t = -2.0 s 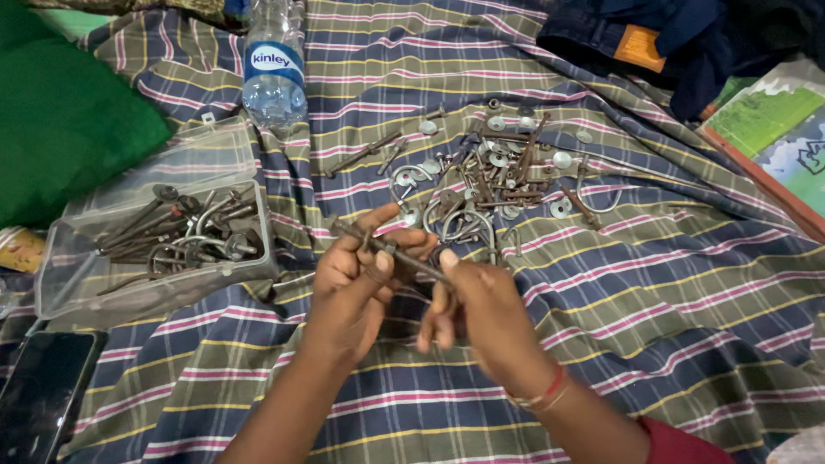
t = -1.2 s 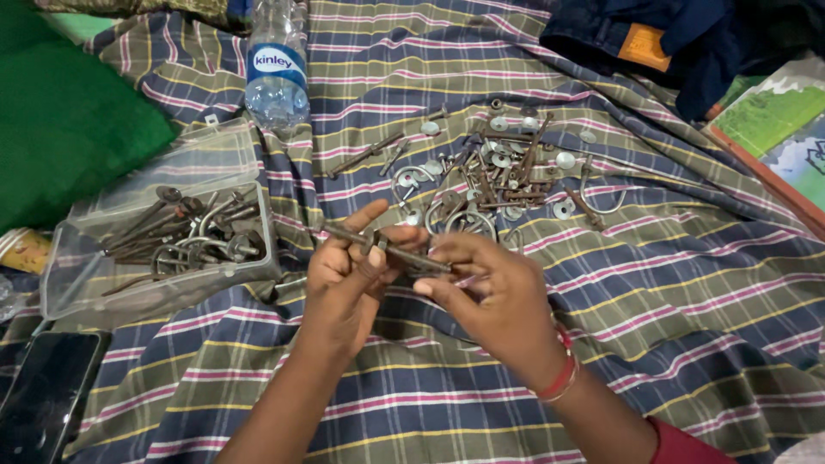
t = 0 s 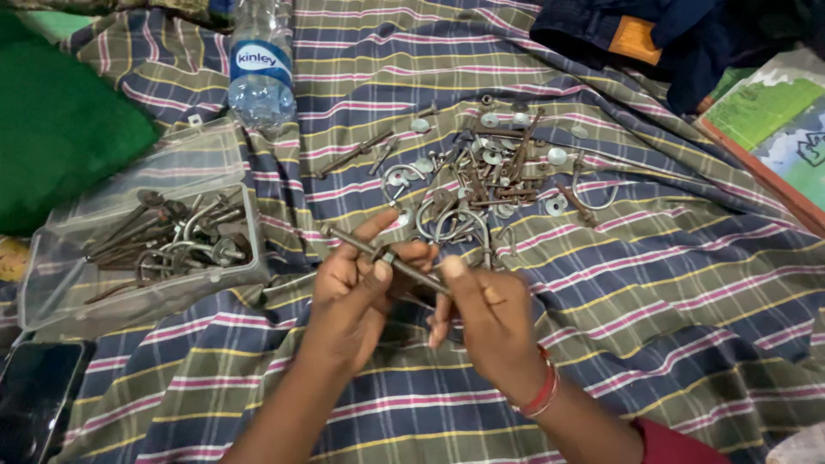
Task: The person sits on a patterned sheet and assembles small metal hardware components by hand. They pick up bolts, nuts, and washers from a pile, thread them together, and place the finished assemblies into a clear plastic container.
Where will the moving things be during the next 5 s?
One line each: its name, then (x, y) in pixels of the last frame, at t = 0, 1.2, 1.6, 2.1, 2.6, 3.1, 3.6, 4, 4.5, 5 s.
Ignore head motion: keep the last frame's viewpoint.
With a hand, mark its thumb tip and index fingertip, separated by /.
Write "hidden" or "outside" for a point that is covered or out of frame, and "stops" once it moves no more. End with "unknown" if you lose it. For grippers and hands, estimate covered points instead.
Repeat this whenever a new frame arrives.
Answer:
long rusty bolt with washer: (388, 260) (378, 250) (373, 244) (378, 249) (385, 253) (372, 243) (381, 254) (385, 259) (380, 254) (375, 254)
small hex nut: (387, 258) (382, 250) (382, 246) (379, 247) (389, 254) (377, 244) (393, 257) stops
left hand: (387, 263)/(393, 215) (379, 254)/(380, 206) (381, 253)/(381, 205) (377, 254)/(380, 206) (386, 260)/(392, 212) (378, 250)/(382, 213) (390, 262)/(397, 247) (396, 270)/(398, 248) (387, 263)/(393, 246) (386, 267)/(391, 252)
right hand: (445, 255)/(436, 307) (418, 286)/(428, 272) (428, 267)/(425, 304) (419, 284)/(427, 243) (437, 263)/(414, 290) (419, 276)/(426, 256) (441, 269)/(434, 296) (422, 284)/(438, 263) (422, 284)/(434, 264) (445, 267)/(405, 310)

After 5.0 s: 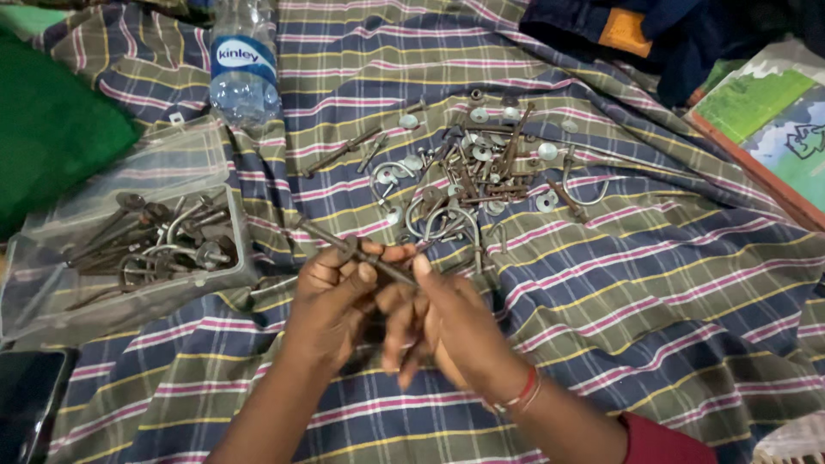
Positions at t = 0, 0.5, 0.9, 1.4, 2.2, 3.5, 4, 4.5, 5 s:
long rusty bolt with washer: (358, 254) (359, 246) (367, 249) (364, 250) (354, 246) (347, 254) (344, 261) (423, 249) (414, 277)
small hex nut: (371, 260) (372, 253) (387, 255) (377, 251) (368, 250) (374, 259) (378, 261) (394, 269) (412, 277)
left hand: (370, 266)/(375, 251) (370, 261)/(375, 245) (385, 265)/(388, 250) (378, 256)/(379, 237) (370, 257)/(372, 238) (379, 268)/(371, 252) (373, 266)/(363, 256) (365, 265)/(379, 214) (409, 288)/(416, 266)
right hand: (427, 264)/(389, 308) (432, 254)/(388, 264) (421, 247)/(386, 249) (430, 234)/(404, 278) (402, 271)/(402, 258) (407, 253)/(398, 285) (394, 275)/(400, 263) (453, 239)/(451, 238) (416, 267)/(417, 254)

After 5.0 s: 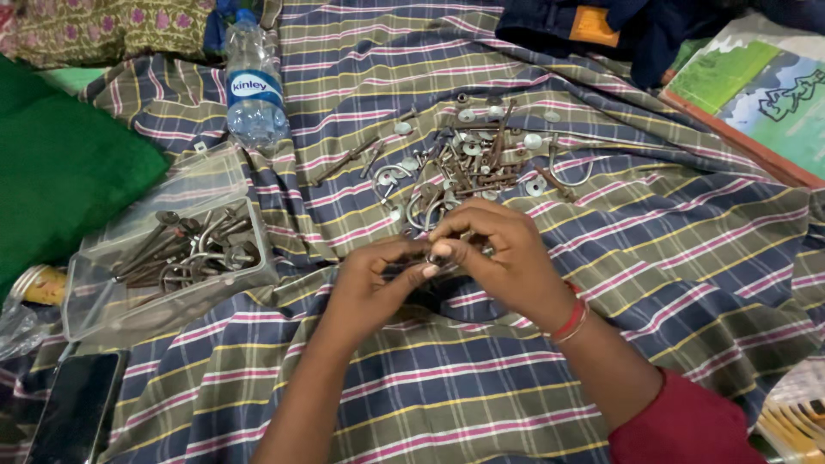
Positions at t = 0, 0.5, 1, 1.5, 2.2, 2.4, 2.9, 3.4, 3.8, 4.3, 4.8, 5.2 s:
long rusty bolt with washer: (436, 259) (438, 268) (448, 269) (445, 265) (449, 286) (441, 275) (445, 266) (440, 252) (433, 262) (438, 258) (438, 256) (434, 261)
left hand: (432, 272)/(437, 251) (433, 271)/(440, 260) (444, 280)/(451, 269) (443, 277)/(446, 261) (445, 290)/(454, 274) (445, 277)/(453, 262) (450, 278)/(451, 264) (435, 268)/(441, 250) (431, 268)/(427, 243) (430, 269)/(427, 249) (427, 268)/(428, 248) (426, 275)/(428, 255)
right hand: (437, 247)/(437, 236) (438, 257)/(429, 190) (459, 276)/(420, 242) (457, 267)/(438, 245) (457, 300)/(450, 285) (439, 285)/(447, 259) (435, 288)/(443, 259) (445, 252)/(439, 233) (439, 268)/(427, 209) (449, 263)/(436, 244) (446, 251)/(430, 225) (442, 254)/(434, 210)

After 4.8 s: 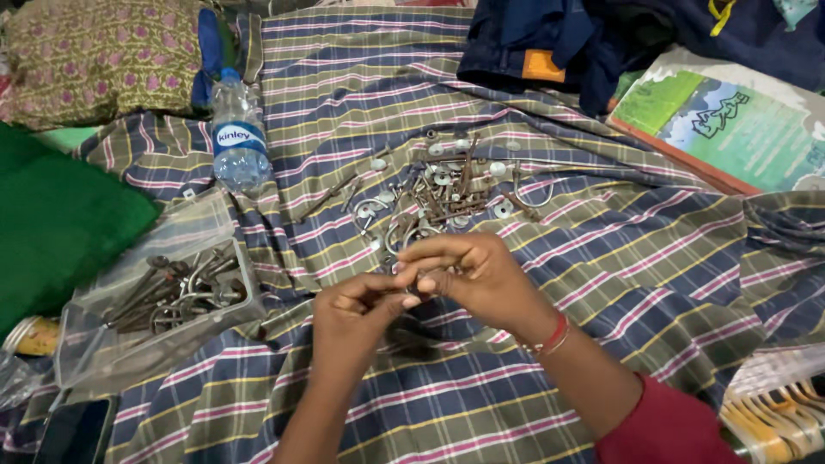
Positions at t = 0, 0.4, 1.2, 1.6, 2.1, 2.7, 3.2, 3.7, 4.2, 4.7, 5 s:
long rusty bolt with washer: (414, 286) (411, 291) (387, 284) (390, 283) (390, 284) (402, 290) (397, 291) (398, 295) (390, 294) (390, 321) (393, 325)
small hex nut: hidden hidden (379, 268) (386, 278) (375, 274) (381, 276) (385, 283) (388, 287) (377, 279) (373, 303) (379, 310)
left hand: (405, 298)/(405, 279) (406, 305)/(407, 286) (387, 290)/(374, 260) (390, 290)/(377, 252) (380, 285)/(372, 252) (382, 288)/(370, 263) (389, 293)/(384, 273) (388, 295)/(388, 276) (374, 284)/(381, 264) (366, 311)/(383, 275) (375, 317)/(402, 272)
right hand: (418, 281)/(404, 257) (416, 284)/(408, 244) (394, 326)/(395, 314) (397, 316)/(397, 306) (394, 299)/(380, 298) (384, 316)/(421, 296) (400, 314)/(405, 305) (406, 313)/(398, 324) (390, 300)/(388, 321) (406, 315)/(413, 335) (412, 326)/(418, 344)

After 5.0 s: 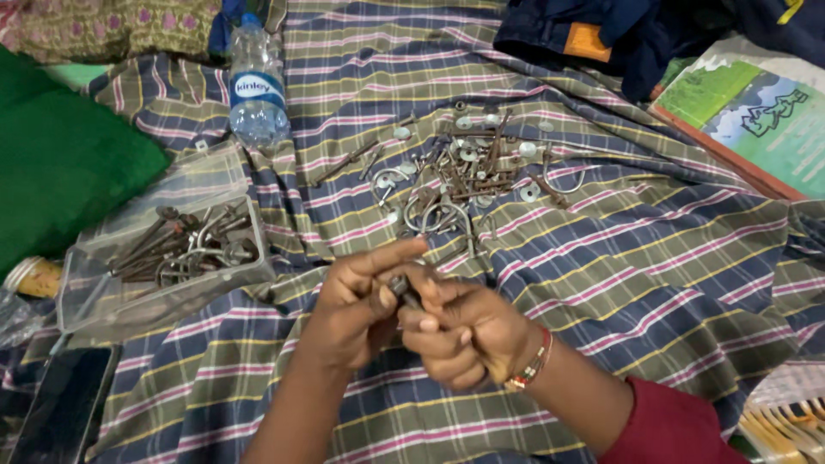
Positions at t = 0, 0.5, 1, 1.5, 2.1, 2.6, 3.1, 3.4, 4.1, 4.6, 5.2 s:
long rusty bolt with washer: (412, 300) (405, 298) (407, 276) (405, 266) (414, 260) (402, 274) (425, 257) (421, 259) (422, 277) (426, 234) (390, 268)
small hex nut: (398, 284) (398, 278) hidden hidden hidden hidden hidden (404, 247) hidden hidden hidden
left hand: (395, 291)/(424, 246) (399, 287)/(411, 264) (398, 246)/(366, 250) (396, 244)/(412, 219) (406, 244)/(405, 234) (398, 249)/(388, 285) (400, 251)/(403, 223) (402, 247)/(405, 237) (341, 221)/(360, 245) (398, 242)/(410, 243) (340, 219)/(348, 234)
right hand: (433, 303)/(438, 323) (432, 294)/(434, 317) (404, 283)/(413, 273) (406, 276)/(412, 270) (424, 261)/(429, 253) (429, 275)/(418, 268) (436, 254)/(436, 235) (437, 260)/(425, 242) (434, 252)/(437, 217) (467, 227)/(471, 197) (435, 260)/(444, 256)

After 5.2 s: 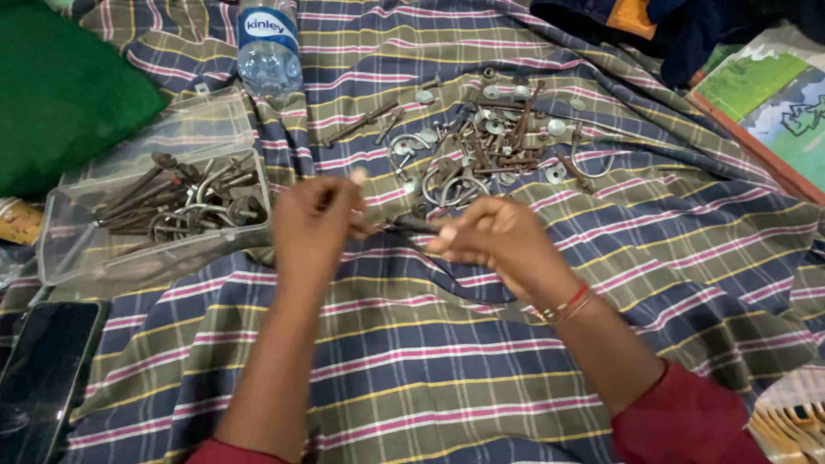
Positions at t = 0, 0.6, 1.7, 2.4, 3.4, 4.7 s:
long rusty bolt with washer: (432, 231) (446, 259) (442, 250) stops
small hex nut: hidden hidden (369, 173) (281, 155) (420, 202) (441, 227)
short silver hex bolt: hidden hidden hidden (483, 44) (451, 208) (456, 222)
left hand: (357, 177)/(363, 194) (370, 191)/(375, 197) (358, 172)/(372, 173) (259, 152)/(279, 154) (410, 199)/(416, 181) (436, 235)/(438, 211)
right hand: (453, 229)/(462, 226) (460, 265)/(457, 252) (515, 65)/(502, 52) (505, 45)/(495, 40) (462, 221)/(454, 190) (464, 225)/(463, 204)

